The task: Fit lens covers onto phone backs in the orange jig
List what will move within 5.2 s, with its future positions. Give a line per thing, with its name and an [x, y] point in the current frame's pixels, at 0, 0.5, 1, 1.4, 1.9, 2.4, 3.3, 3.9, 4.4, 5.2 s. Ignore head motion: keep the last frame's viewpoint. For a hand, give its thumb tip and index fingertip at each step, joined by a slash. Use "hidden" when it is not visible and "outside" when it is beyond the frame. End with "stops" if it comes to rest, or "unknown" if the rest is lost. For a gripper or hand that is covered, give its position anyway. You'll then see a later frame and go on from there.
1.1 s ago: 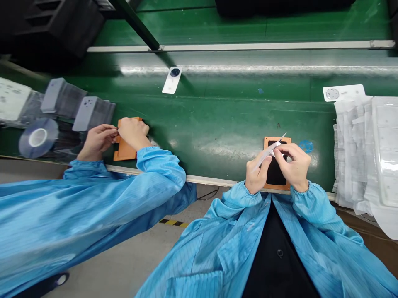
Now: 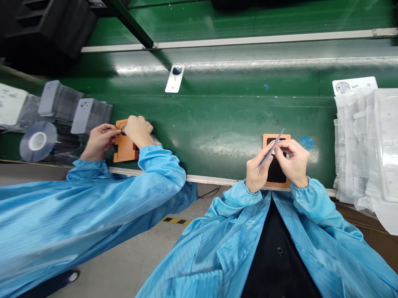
white phone back with grey inside: [270, 151] [266, 147] [271, 147] [273, 147] [249, 138] [282, 160] [278, 160] [277, 159] [278, 159] [276, 181]
round blue protective film: hidden [279, 142] [278, 139] [295, 139] [311, 138] [307, 141] stops
left hand: [271, 157]/[275, 143] [263, 150]/[268, 144] [270, 155]/[273, 145] [272, 156]/[275, 143] [246, 139]/[248, 132] [272, 163]/[283, 154] [267, 158]/[272, 154] [266, 165]/[273, 157] [265, 167]/[272, 154] [277, 169]/[275, 174]
right hand: [276, 147]/[274, 149] [284, 145]/[282, 146] [276, 146]/[274, 147] [279, 146]/[277, 149] [315, 140]/[317, 145] [300, 161]/[294, 151] [287, 160]/[279, 148] [288, 166]/[278, 150] [291, 168]/[279, 158] [300, 178]/[302, 168]

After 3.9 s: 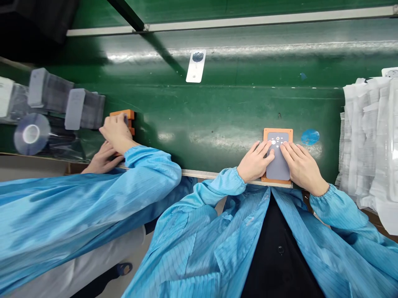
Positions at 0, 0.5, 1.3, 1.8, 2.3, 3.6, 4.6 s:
white phone back with grey inside: [278, 156] [278, 155] [277, 178] [281, 180] [280, 180] [279, 174] [276, 173]
left hand: [266, 161]/[273, 153] [265, 164]/[272, 150] [278, 168]/[275, 173] [286, 174]/[274, 185] [285, 171]/[275, 180] [283, 164]/[276, 173] [276, 162]/[275, 163]
right hand: [289, 162]/[279, 146] [292, 165]/[280, 154] [302, 177]/[304, 167] [291, 171]/[290, 172] [293, 169]/[290, 170] [289, 169]/[290, 167] unknown

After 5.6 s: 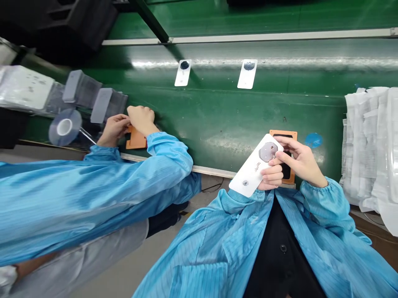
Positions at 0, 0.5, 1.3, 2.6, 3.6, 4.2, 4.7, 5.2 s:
white phone back with grey inside: [256, 165] [270, 176] [291, 143] [384, 65] stops
white phone back with grey inside: [248, 74] [248, 74] [248, 74] [292, 65] [240, 146] [244, 145] [242, 145] [238, 145]
round lens cover: [268, 151] [280, 141] [298, 127] [379, 75] stops
round lens cover: hidden hidden hidden outside [282, 144] stops
round blue protective film: hidden hidden hidden [302, 70] [250, 153] [256, 152] stops
left hand: [274, 150]/[270, 165] [289, 159]/[281, 172] [276, 161]/[277, 156] [284, 63]/[273, 59] [233, 139]/[238, 132] [239, 137]/[244, 130] stops
right hand: [276, 154]/[274, 138] [284, 165]/[287, 159] [298, 125]/[298, 128] outside [282, 154]/[276, 147] [282, 150]/[278, 143] [280, 152]/[281, 140] [280, 139]/[285, 137]

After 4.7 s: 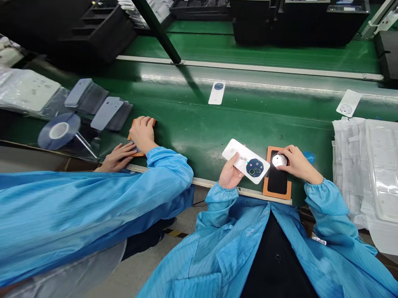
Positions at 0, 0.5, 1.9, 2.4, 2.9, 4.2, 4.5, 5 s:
white phone back with grey inside: [246, 161] [244, 160] [256, 154] [264, 160] [265, 160] [277, 165] [282, 168] [283, 168]
round lens cover: [280, 161] [281, 159] hidden [297, 114] stops
round blue protective film: [254, 168] [254, 167] [271, 155] [273, 151] [274, 153] [304, 159] stops
left hand: [240, 153]/[245, 146] [239, 152]/[243, 146] [255, 153]/[253, 146] [266, 163]/[267, 157] [268, 164]/[268, 157] [274, 169]/[282, 160] [274, 170]/[283, 164] [273, 170]/[281, 165]
right hand: [277, 167]/[278, 156] [278, 156]/[281, 154] [264, 166]/[262, 162] [275, 157]/[271, 157] [275, 157]/[272, 158] [303, 167]/[303, 159] [296, 174]/[283, 167] [295, 173]/[284, 167]

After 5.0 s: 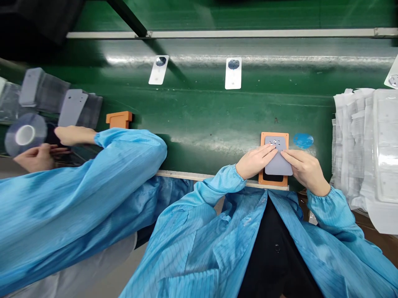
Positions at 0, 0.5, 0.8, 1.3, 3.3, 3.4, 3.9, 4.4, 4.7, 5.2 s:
white phone back with grey inside: [277, 156] [275, 158] [275, 159] [274, 159] [349, 80] stops
white phone back with grey inside: [233, 73] [233, 73] [233, 73] [233, 73] [261, 72] [257, 71] [248, 68] [243, 127] [240, 162] [230, 152]
round lens cover: hidden hidden hidden hidden hidden hidden outside outside outside [277, 146]
round blue protective film: hidden hidden hidden hidden hidden [254, 61] [265, 71] [251, 137] [244, 168] [242, 154]
left hand: [268, 158]/[277, 152] [265, 159]/[274, 150] [264, 161]/[274, 152] [263, 168]/[273, 154] [272, 68]/[256, 65] [262, 56]/[255, 59] [239, 66]/[234, 58] unknown
right hand: [292, 160]/[279, 154] [284, 160]/[275, 146] [285, 162]/[274, 147] [288, 167]/[274, 156] [302, 113]/[310, 102] [300, 112]/[309, 102] outside outside outside [277, 154]/[270, 151]

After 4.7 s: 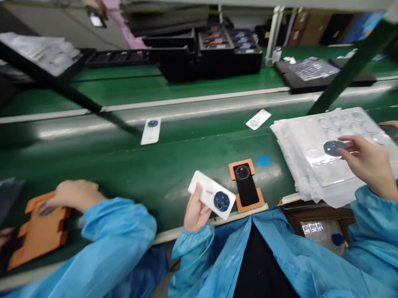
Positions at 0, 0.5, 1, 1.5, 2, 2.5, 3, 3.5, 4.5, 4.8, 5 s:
white phone back with grey inside: [212, 195] [202, 188] [216, 183] [230, 185] [224, 181] [227, 180] [230, 178] [222, 171] [244, 178] stops
round lens cover: [335, 148] [242, 171] [237, 173] [238, 174] [238, 174] [238, 174] [238, 174] hidden hidden hidden hidden
round blue protective film: [221, 201] [216, 188] [235, 186] [244, 194] [238, 171] [239, 166] [248, 161] [254, 157] [262, 160] stops
left hand: [200, 181]/[204, 182] [193, 181]/[195, 178] [213, 179]/[220, 180] [234, 180]/[237, 190] [229, 181]/[238, 176] unknown
right hand: [333, 148]/[334, 144] [247, 177]/[241, 176] [244, 174]/[241, 173] [237, 193]/[240, 191] [239, 173]/[238, 175] [241, 171]/[238, 172] [242, 170]/[239, 171] [259, 160]/[259, 161] [260, 180]/[249, 176] stops

